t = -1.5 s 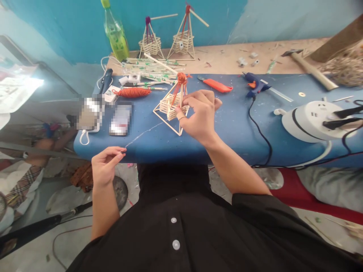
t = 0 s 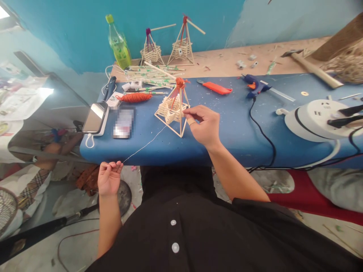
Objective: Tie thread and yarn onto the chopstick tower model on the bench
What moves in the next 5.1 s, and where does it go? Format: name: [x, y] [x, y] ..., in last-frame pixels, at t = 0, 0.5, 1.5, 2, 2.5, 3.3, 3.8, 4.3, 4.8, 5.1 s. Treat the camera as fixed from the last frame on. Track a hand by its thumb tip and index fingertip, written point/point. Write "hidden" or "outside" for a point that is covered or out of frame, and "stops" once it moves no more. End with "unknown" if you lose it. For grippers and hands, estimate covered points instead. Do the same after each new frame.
thin white thread: [145, 144] [144, 144] [141, 145] [149, 148] [183, 142] [200, 142] [196, 135] [204, 128] hidden hidden
left hand: [111, 165]/[109, 168] [108, 166]/[107, 168] [100, 170]/[99, 173] [110, 171]/[109, 173] [146, 180]/[142, 184] [183, 121]/[165, 100] [177, 118]/[167, 105] [177, 119]/[168, 104] stops
right hand: [186, 115]/[181, 115] [189, 112]/[180, 116] [178, 116]/[178, 118] [186, 111]/[183, 113] [155, 183]/[150, 162] [189, 160]/[177, 160] [208, 135]/[206, 138] [215, 109]/[208, 109] [193, 109]/[184, 111] [186, 111]/[182, 109]

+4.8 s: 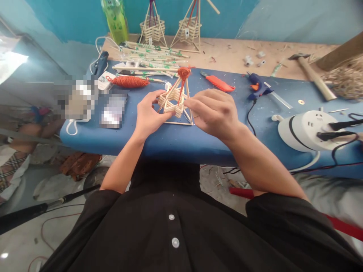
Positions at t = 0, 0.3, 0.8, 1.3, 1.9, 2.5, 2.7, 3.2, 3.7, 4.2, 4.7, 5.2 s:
thin white thread: hidden hidden hidden hidden [201, 102] [152, 135] [147, 141] [152, 148] [181, 141] [156, 160] stops
right hand: [193, 104]/[182, 105] [185, 105]/[181, 103] [188, 110]/[176, 110] [179, 119]/[171, 112] [171, 124]/[165, 126] [120, 184]/[117, 184] [104, 204]/[99, 206] [106, 224]/[106, 232] [125, 229]/[128, 218] [183, 113]/[179, 112] [182, 112]/[181, 113] [183, 109]/[182, 112]

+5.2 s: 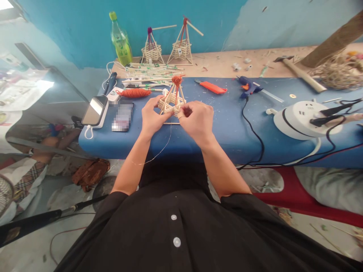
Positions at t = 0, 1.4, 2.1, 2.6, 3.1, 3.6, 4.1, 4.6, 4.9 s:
thin white thread: [161, 152] [158, 153] [151, 140] [150, 148] [168, 144] [187, 132] hidden hidden hidden
right hand: [182, 111]/[181, 114] [174, 119]/[169, 120] [174, 122]/[170, 126] [169, 129]/[167, 133] [147, 176]/[151, 174] [222, 107]/[200, 119] [212, 16]/[187, 55] unknown

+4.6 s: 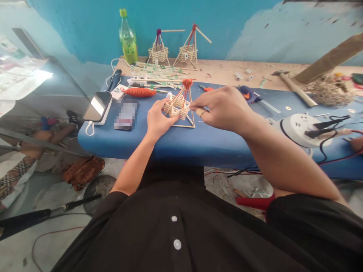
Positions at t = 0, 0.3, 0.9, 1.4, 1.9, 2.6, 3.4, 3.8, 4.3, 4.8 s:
thin white thread: hidden hidden hidden hidden hidden hidden [167, 119] [159, 123] [144, 129] [148, 129]
left hand: [178, 116]/[172, 102] [178, 116]/[172, 102] [183, 114]/[172, 103] [179, 117]/[171, 103] [170, 116]/[172, 111] [173, 116]/[174, 116] [163, 120]/[165, 123] [151, 127]/[153, 130] [124, 140]/[125, 143] [117, 143]/[115, 148]

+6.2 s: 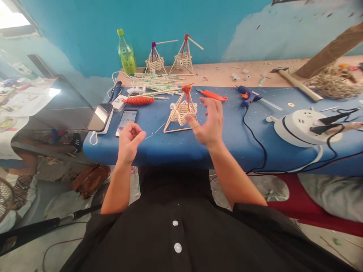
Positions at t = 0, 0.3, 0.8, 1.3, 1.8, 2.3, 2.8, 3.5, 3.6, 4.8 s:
chopstick tower model with orange yarn top: [183, 112] [183, 112] [183, 112] [189, 115] [186, 116] [183, 116] [184, 119] stops
thin white thread: [155, 131] [161, 133] [173, 135] [187, 138] [174, 151] hidden hidden hidden hidden hidden
left hand: [146, 134]/[141, 134] [169, 128]/[168, 124] [187, 134]/[183, 139] [193, 170]/[188, 173] [162, 142]/[163, 140] [166, 127]/[168, 115] [168, 138]/[166, 122] [191, 131]/[171, 104] [190, 132]/[171, 104] [193, 132]/[169, 105]
right hand: [185, 115]/[197, 99] [187, 103]/[187, 103] [190, 99]/[183, 99] [184, 181]/[175, 146] [183, 150]/[181, 154] [185, 144]/[182, 145] [199, 141]/[195, 142] [204, 129]/[199, 132] [203, 128]/[198, 131] [197, 130]/[195, 136]

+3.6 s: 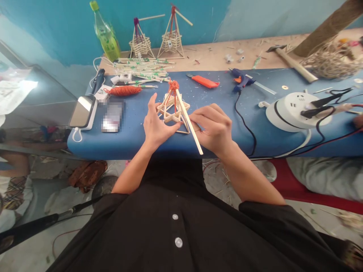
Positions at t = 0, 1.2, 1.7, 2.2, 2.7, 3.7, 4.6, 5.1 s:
left hand: [179, 122]/[156, 92] [181, 123]/[154, 94] [180, 124]/[157, 94] [180, 123]/[157, 94] [177, 127]/[158, 106] [163, 122]/[165, 122] [121, 147]/[123, 149] [117, 155]/[118, 157]
right hand: [191, 118]/[185, 122] [183, 120]/[183, 127] [184, 115]/[181, 120] [182, 122]/[184, 125] [179, 117]/[179, 120] [170, 122]/[170, 119] [182, 121]/[180, 119] [181, 121]/[179, 119]

